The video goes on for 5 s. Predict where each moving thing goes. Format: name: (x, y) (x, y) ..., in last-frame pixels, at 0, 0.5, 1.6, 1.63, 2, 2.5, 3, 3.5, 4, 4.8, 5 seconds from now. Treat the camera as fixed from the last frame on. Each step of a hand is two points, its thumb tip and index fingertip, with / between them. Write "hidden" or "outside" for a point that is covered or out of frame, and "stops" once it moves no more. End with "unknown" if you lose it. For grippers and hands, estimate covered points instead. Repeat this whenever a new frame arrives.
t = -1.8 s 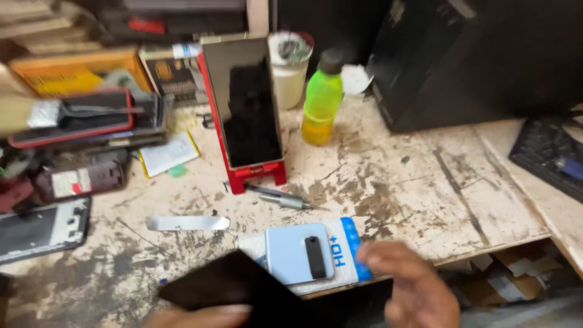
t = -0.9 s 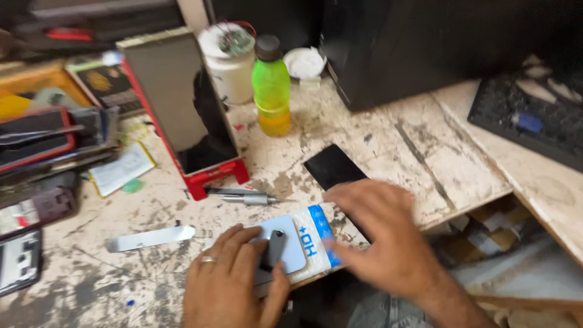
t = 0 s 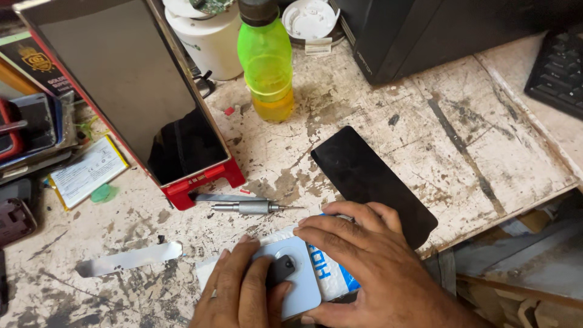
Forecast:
small black suction-cup tool: (280, 271) (281, 266) (278, 266) (278, 266) (280, 270) (274, 289) (260, 288) (300, 253) (266, 258) (266, 256) (267, 251)
light blue phone back panel: (281, 281) (285, 277) (286, 276) (286, 276) (288, 278) (274, 290) (252, 307) (252, 300) (250, 299) (261, 293) (261, 291)
left hand: (289, 278)/(264, 256) (286, 276)/(264, 257) (283, 271)/(264, 259) (282, 271)/(264, 260) (287, 276)/(265, 263) (289, 315)/(245, 240) (293, 314)/(245, 251) (285, 311)/(240, 249) (288, 313)/(239, 249) (288, 312)/(241, 245) (291, 309)/(253, 248)
right hand: (314, 316)/(302, 231) (313, 312)/(305, 230) (316, 308)/(304, 229) (316, 308)/(304, 229) (317, 308)/(306, 230) (304, 315)/(276, 272) (273, 301)/(263, 267) (299, 275)/(288, 236) (283, 273)/(274, 232) (295, 267)/(292, 240) (294, 264)/(295, 234)

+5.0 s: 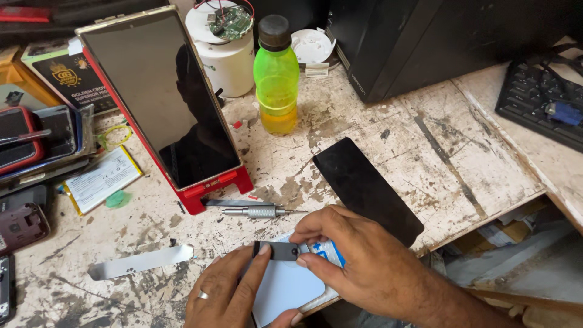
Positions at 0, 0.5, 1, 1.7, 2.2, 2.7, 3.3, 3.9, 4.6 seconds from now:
small black suction-cup tool: (278, 251) (276, 254) (276, 249) (280, 274) (283, 272) (284, 265) (282, 255) (283, 252) (281, 257)
light blue phone back panel: (276, 282) (276, 284) (275, 276) (285, 279) (287, 280) (291, 280) stops
left hand: (297, 310)/(262, 251) (299, 313)/(272, 255) (295, 305)/(269, 251) (291, 284)/(264, 261) (296, 280)/(263, 274) (307, 274)/(270, 257) (294, 257)/(276, 252) (295, 256)/(272, 253) (283, 267)/(268, 262)
right hand: (303, 262)/(304, 234) (303, 262)/(301, 237) (315, 257)/(312, 229) (317, 311)/(302, 231) (316, 312)/(303, 234) (315, 311)/(303, 231) (316, 311)/(303, 230) (316, 308)/(305, 228) (314, 307)/(306, 225)

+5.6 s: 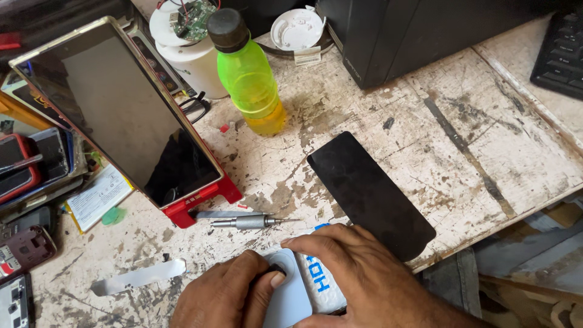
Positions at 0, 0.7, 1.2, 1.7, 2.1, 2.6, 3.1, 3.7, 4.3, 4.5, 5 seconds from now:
small black suction-cup tool: (275, 271) (281, 276) (279, 282) (277, 275) (274, 270) (273, 271) (274, 271) (275, 271) (279, 278) (272, 275) (275, 263)
left hand: (279, 277)/(267, 271) (284, 285)/(271, 274) (285, 292)/(271, 281) (281, 280)/(269, 276) (278, 277)/(267, 274) (276, 278)/(265, 277) (276, 279)/(265, 278) (278, 277)/(266, 278) (283, 281)/(270, 279) (270, 282)/(264, 282) (282, 270)/(266, 267)

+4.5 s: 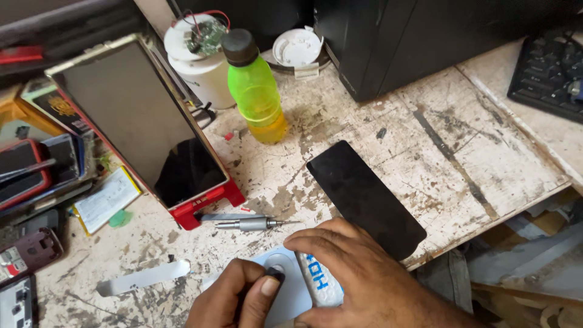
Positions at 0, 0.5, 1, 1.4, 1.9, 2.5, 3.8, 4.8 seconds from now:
small black suction-cup tool: (273, 275) (275, 263) (279, 262) (278, 266) (280, 265) (281, 265) (283, 266) (290, 263)
left hand: (271, 282)/(265, 282) (282, 269)/(267, 268) (284, 267)/(267, 262) (282, 268)/(267, 263) (282, 267)/(272, 269) (281, 270)/(271, 269) (282, 270)/(267, 272) (287, 267)/(274, 267)
right hand: (305, 323)/(290, 242) outside/(289, 243) (304, 324)/(294, 243) (306, 324)/(295, 241) (304, 321)/(292, 237) (305, 319)/(294, 238) (306, 315)/(293, 234) (360, 249)/(375, 160)

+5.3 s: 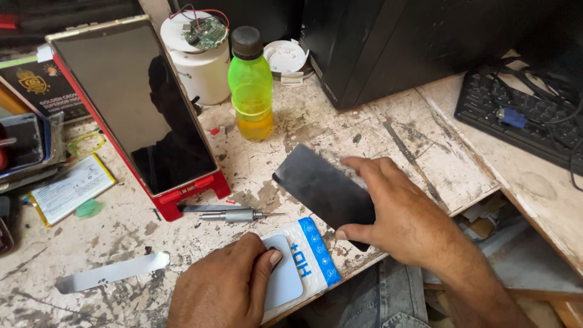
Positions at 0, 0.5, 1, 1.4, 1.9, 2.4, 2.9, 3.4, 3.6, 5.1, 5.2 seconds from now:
black screen protector sheet: (330, 194) (348, 144) (321, 185) (285, 179) (290, 171) (262, 204) (282, 182) (280, 213) (278, 216) (309, 176) (306, 173)
right hand: (338, 236)/(347, 160) (346, 181)/(337, 170) (296, 231)/(299, 219) (289, 241)/(295, 231) (288, 233)/(296, 225) (281, 240)/(286, 228) (286, 232)/(292, 227) (290, 241)/(287, 234) (290, 247)/(286, 236) (288, 230)/(295, 223) (289, 230)/(294, 224)

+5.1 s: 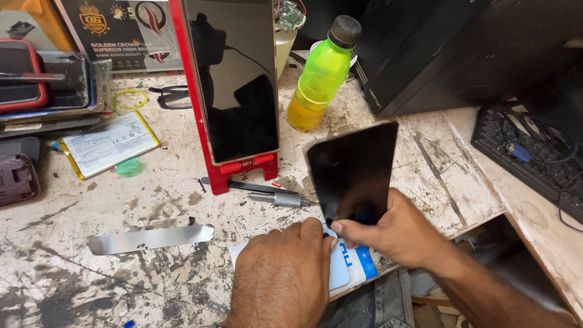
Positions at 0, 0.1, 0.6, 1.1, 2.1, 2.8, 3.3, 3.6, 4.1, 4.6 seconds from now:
black screen protector sheet: (352, 178) (349, 174) (366, 153) (392, 156) (373, 165) (364, 233) (346, 276) (345, 276) (404, 152) (419, 150)
small black suction-cup tool: hidden hidden (323, 237) hidden hidden (321, 276) (316, 275) (313, 274) (308, 273) (324, 243)
light blue phone back panel: (332, 265) (332, 265) (332, 265) (332, 265) (310, 259) (306, 258) (283, 248) (278, 252) (305, 268) (305, 268)
left hand: (331, 244)/(313, 244) (331, 245)/(312, 243) (322, 244)/(301, 253) (331, 242)/(310, 249) (331, 280)/(303, 279) (325, 295)/(306, 279) (313, 302)/(302, 271) (316, 317)/(306, 293) (311, 277)/(295, 277) (326, 247)/(301, 232)
right hand: (338, 225)/(342, 220) (338, 225)/(341, 220) (347, 219)/(347, 222) (355, 216)/(353, 219) (349, 227)/(349, 226) (341, 249)/(338, 234) (340, 262)/(337, 226) (338, 260)/(337, 226) (354, 207)/(352, 215) (371, 201)/(364, 209)

